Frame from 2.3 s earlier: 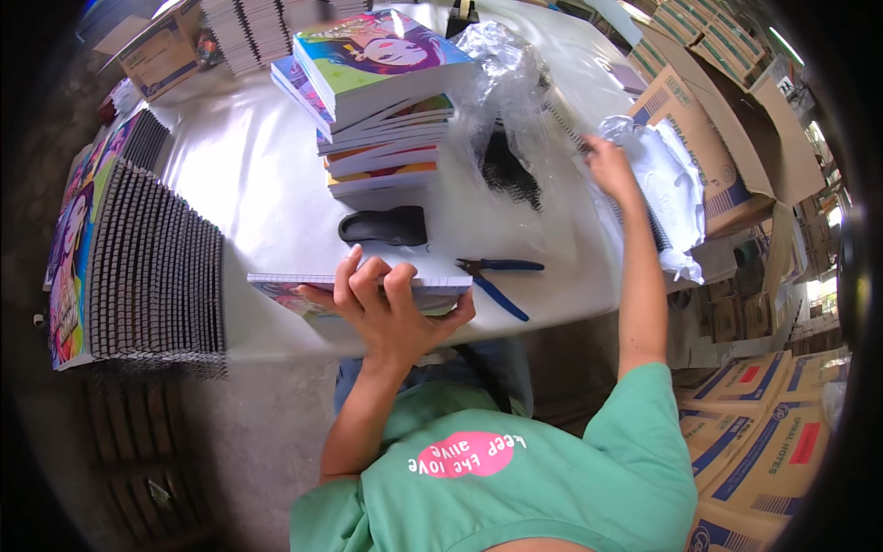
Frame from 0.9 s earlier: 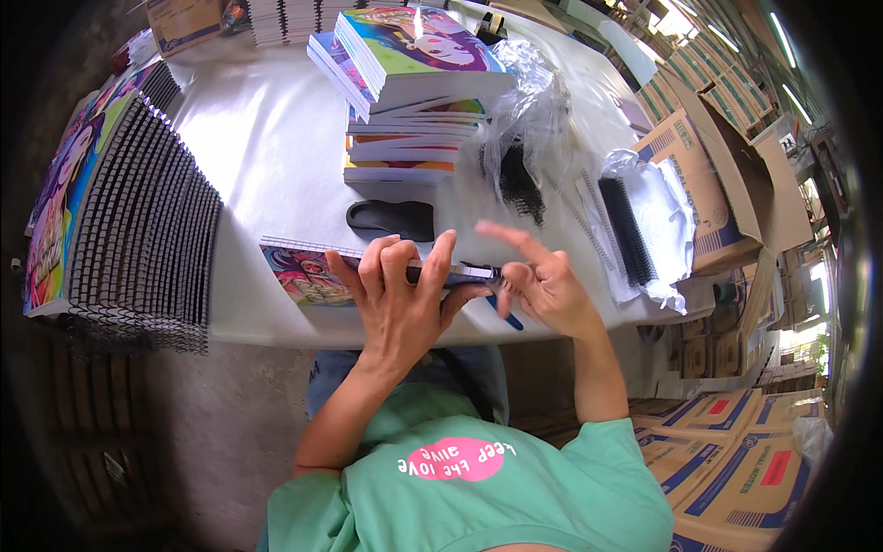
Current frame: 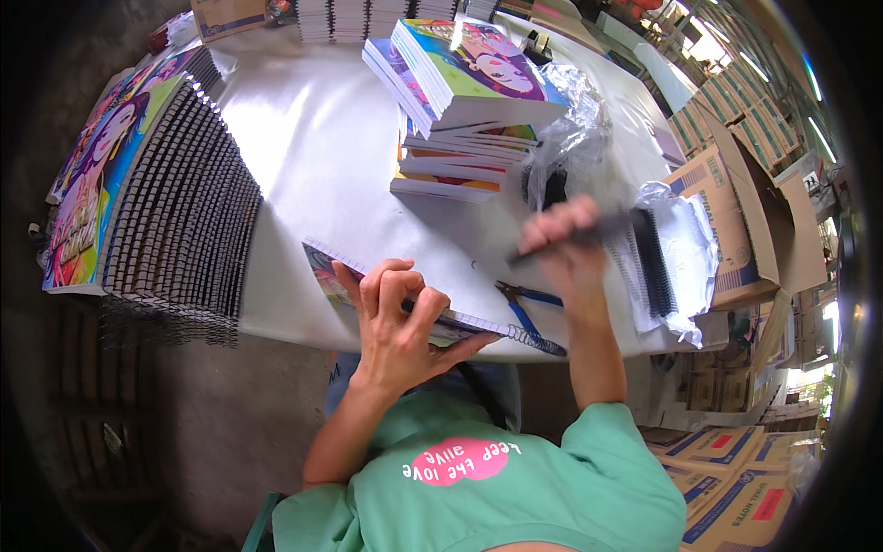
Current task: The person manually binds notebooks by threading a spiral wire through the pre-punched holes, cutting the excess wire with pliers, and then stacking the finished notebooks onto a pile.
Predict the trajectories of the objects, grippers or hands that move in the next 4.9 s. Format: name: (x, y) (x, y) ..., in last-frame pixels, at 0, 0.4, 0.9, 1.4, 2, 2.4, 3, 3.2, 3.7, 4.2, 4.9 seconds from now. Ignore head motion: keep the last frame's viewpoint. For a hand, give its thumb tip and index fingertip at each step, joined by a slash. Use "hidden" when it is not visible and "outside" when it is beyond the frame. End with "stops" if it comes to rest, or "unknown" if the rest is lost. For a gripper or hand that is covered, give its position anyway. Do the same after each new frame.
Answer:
colorful girl-cover notebook: (400, 299) (401, 299) (403, 296) (416, 294) (421, 295) (425, 296) (409, 305) (381, 257) (373, 253) (386, 250) (364, 327)
black spiral wire: (535, 341) (519, 331) (523, 323) (493, 301) (491, 294) (465, 285) (419, 281) (384, 235) (374, 224) (393, 214) (367, 275)
black rubber pad: (573, 237) (597, 316) (490, 252) (523, 294) (509, 258) (477, 232) (466, 223) (479, 236) stops
blue-handled pliers: (524, 302) (524, 302) (524, 302) (524, 302) (524, 302) (524, 302) (524, 302) (518, 304) (402, 352) (384, 363) (538, 309)
left hand: (480, 334)/(436, 309) (481, 327)/(435, 301) (474, 322)/(419, 285) (455, 307)/(388, 271) (438, 293)/(364, 242) (431, 291)/(347, 233) (350, 247)/(338, 251) (338, 263)/(320, 248) (346, 286)/(323, 263) (340, 295)/(336, 271) (251, 371)/(178, 325)
right hand: (538, 255)/(526, 240) (535, 297)/(528, 296) (514, 264)/(491, 251) (490, 260)/(475, 251) (464, 253)/(448, 234) (446, 245)/(419, 228) (491, 245)/(478, 211) (522, 312)/(538, 271) (410, 362)/(402, 315) (409, 368)/(378, 321) (524, 287)/(545, 230)

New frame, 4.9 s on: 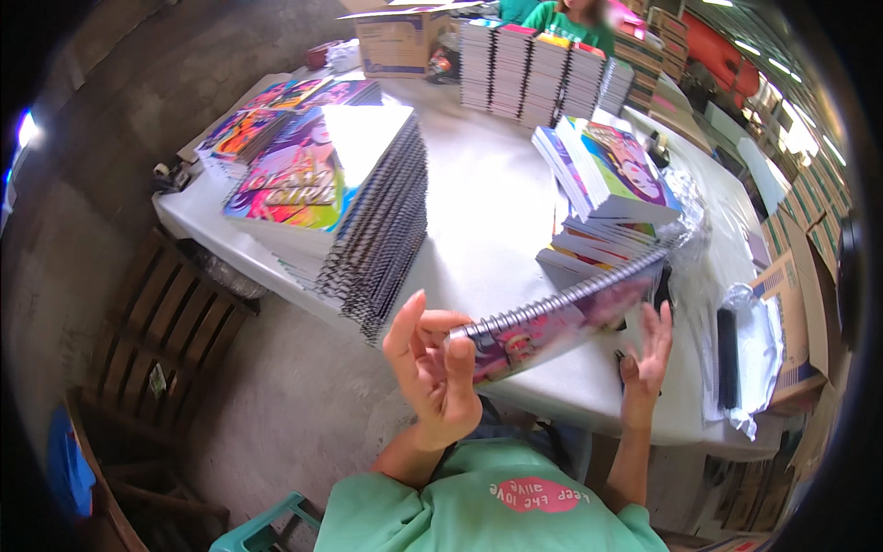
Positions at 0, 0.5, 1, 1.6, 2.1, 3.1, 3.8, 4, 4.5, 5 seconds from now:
colorful girl-cover notebook: (559, 327) (549, 50) (309, 165) (326, 157) stops
colorful girl-cover notebook: (621, 166) (621, 166) (621, 166) (621, 166) (630, 162) (587, 299) (576, 324) (560, 328) (551, 325) (550, 326)
black spiral wire: (566, 297) (513, 87) (359, 185) (380, 174) stops
black spiral wire: hidden hidden hidden hidden hidden hidden hidden hidden (727, 295) (650, 368)
left hand: (455, 344)/(399, 293) (212, 219)/(188, 201) (228, 208)/(246, 184) (189, 261)/(194, 218) (393, 532)/(314, 516) (515, 299)/(494, 251) (595, 339)/(581, 293) (598, 347)/(603, 337) (594, 360)/(599, 335) (610, 366)/(610, 334)
right hand: (632, 351)/(654, 311) outside (299, 137)/(274, 108) (441, 73)/(443, 73) (647, 189)/(654, 199) (641, 314)/(656, 290) (582, 360)/(603, 341) (688, 349)/(699, 332) (720, 302)/(721, 288) (634, 364)/(633, 354)

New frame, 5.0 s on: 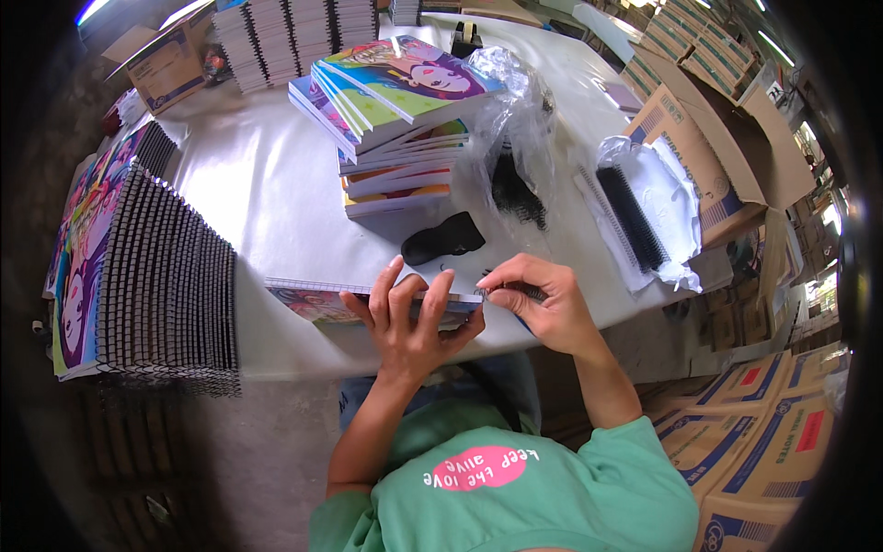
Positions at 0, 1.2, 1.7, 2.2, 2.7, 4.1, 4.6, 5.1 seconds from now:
colorful girl-cover notebook: (370, 302) (359, 300) (358, 310) (351, 306) (381, 313) (424, 310) (385, 284) (330, 279)
black spiral wire: (517, 290) (498, 285) (507, 318) (521, 311) (488, 295) (443, 283) (399, 256) (352, 246)
black rubber pad: (443, 239) (443, 239) (556, 240) (451, 275) (455, 233) (362, 248) (588, 242) (585, 269)
blue-handled pliers: (521, 315) (521, 315) (521, 315) (521, 315) (521, 315) (521, 315) (521, 315) (448, 338)
left hand: (472, 302)/(448, 273) (434, 306)/(400, 293) (444, 319)/(394, 304) (447, 318)/(395, 288) (406, 311)/(341, 288) (374, 271)/(318, 263) (341, 292)/(324, 281) (321, 313)/(290, 296)
right hand: (494, 295)/(487, 284) (496, 281)/(468, 263) (486, 264)/(472, 244) (466, 258)/(447, 261) (432, 259)/(406, 253) (379, 254)/(361, 242) (585, 270)/(601, 239) (438, 351)/(435, 291)

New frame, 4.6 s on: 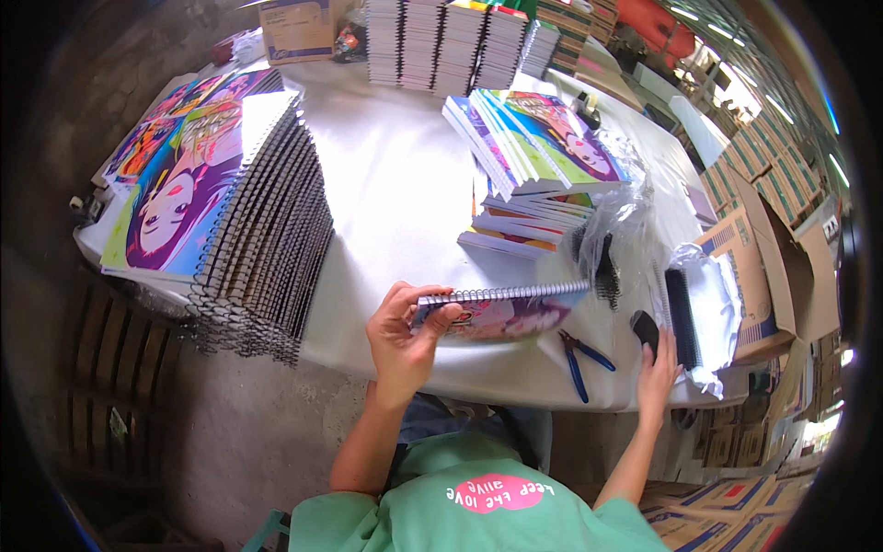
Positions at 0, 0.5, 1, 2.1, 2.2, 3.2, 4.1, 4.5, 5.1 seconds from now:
colorful girl-cover notebook: (499, 313) (458, 290) (460, 290) (199, 184) (190, 187) (176, 176) stops
colorful girl-cover notebook: (563, 138) (563, 138) (563, 138) (563, 138) (563, 138) (576, 138) (484, 337) (461, 347) (460, 342)
black spiral wire: (504, 293) (472, 269) (471, 271) (263, 197) (253, 198) (222, 191) stops
black spiral wire: hidden hidden hidden hidden hidden hidden hidden (671, 274) (580, 355)
black rubber pad: (644, 330) (637, 353) stops
blue-handled pliers: (579, 357) (549, 371) (463, 387) hidden hidden (554, 349) stops
left hand: (458, 307)/(448, 292) (435, 320)/(426, 295) (422, 337)/(428, 315) (109, 226)/(115, 222) (114, 228)/(124, 223) outside (514, 344)/(516, 335) (541, 373)/(519, 346) (548, 360)/(521, 341)
right hand: (635, 353)/(655, 330) (527, 385)/(546, 333) (467, 406)/(456, 357) (250, 106)/(263, 83) (255, 111)/(266, 92) (599, 166)/(624, 145) (683, 282)/(694, 278) (673, 276)/(676, 259) (573, 355)/(570, 343)

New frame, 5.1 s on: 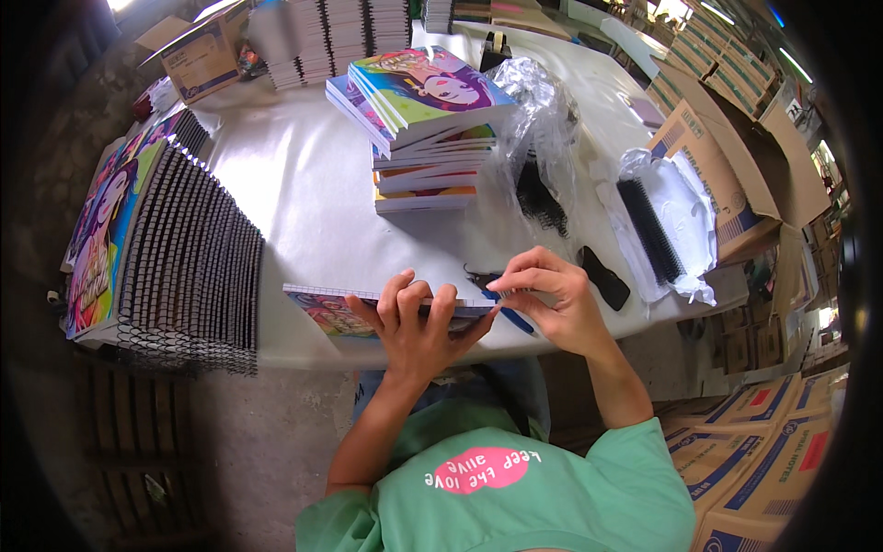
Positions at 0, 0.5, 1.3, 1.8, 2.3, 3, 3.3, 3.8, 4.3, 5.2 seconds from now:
colorful girl-cover notebook: (386, 312) (380, 316) (381, 309) (373, 311) (366, 315) (357, 310) (372, 308) (402, 310) (409, 305) (422, 298)
black spiral wire: (513, 295) (508, 303) (519, 301) (533, 348) (541, 336) (538, 331) (533, 317) (527, 288) (490, 289) (461, 276)
black rubber pad: (604, 279) (604, 279) (604, 279) (600, 273) (489, 312) (547, 276) (509, 289) (429, 252) (471, 262) (358, 251)
left hand: (490, 308)/(448, 296) (489, 314)/(452, 298) (475, 312)/(440, 294) (466, 335)/(433, 315) (458, 337)/(432, 323) (470, 330)/(416, 262) (444, 317)/(384, 283) (434, 308)/(377, 276) (427, 302)/(359, 272) (398, 281)/(325, 262)
right hand: (507, 297)/(496, 285) (501, 299)/(490, 299) (517, 314)/(498, 283) (607, 298)/(613, 256) (490, 310)/(489, 303) (535, 271)/(524, 252) (512, 281)/(495, 280) (453, 257)/(444, 253) (445, 263)/(420, 251) (391, 245)/(360, 232)

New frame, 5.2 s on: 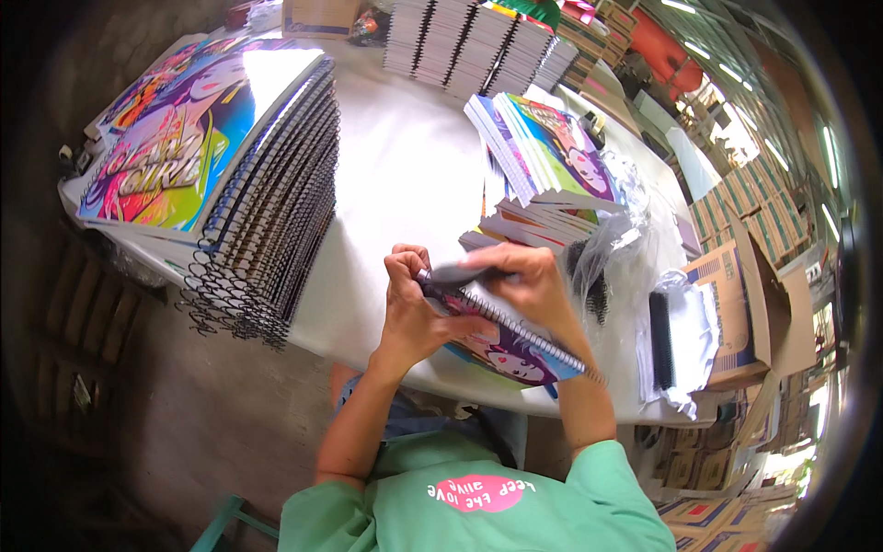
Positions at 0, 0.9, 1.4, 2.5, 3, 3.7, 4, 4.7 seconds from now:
colorful girl-cover notebook: (504, 342) (474, 288) (476, 281) (502, 422) (218, 5) (228, 131) (211, 126) (211, 126)
colorful girl-cover notebook: (566, 149) (566, 149) (566, 149) (566, 149) (566, 149) (566, 149) (566, 149) (655, 115)
black spiral wire: (524, 331) (479, 269) (477, 275) (547, 374) (352, 77) (321, 173) (270, 154) (270, 154)
black rubber pad: (462, 276) (508, 288) stops
blue-handled pliers: (550, 389) (496, 369) (502, 380) (580, 363) stops
left hand: (487, 319)/(421, 271) (443, 311)/(437, 288) (442, 324)/(451, 307) (487, 418)/(493, 423) (33, 219)/(70, 160) (68, 181)/(118, 146) unknown
right hand: (487, 282)/(468, 259) (477, 400)/(492, 353) (487, 407)/(492, 359) (601, 432)/(699, 306) outside (328, 36)/(319, 36) (531, 82)/(549, 61) (665, 136)/(680, 130)

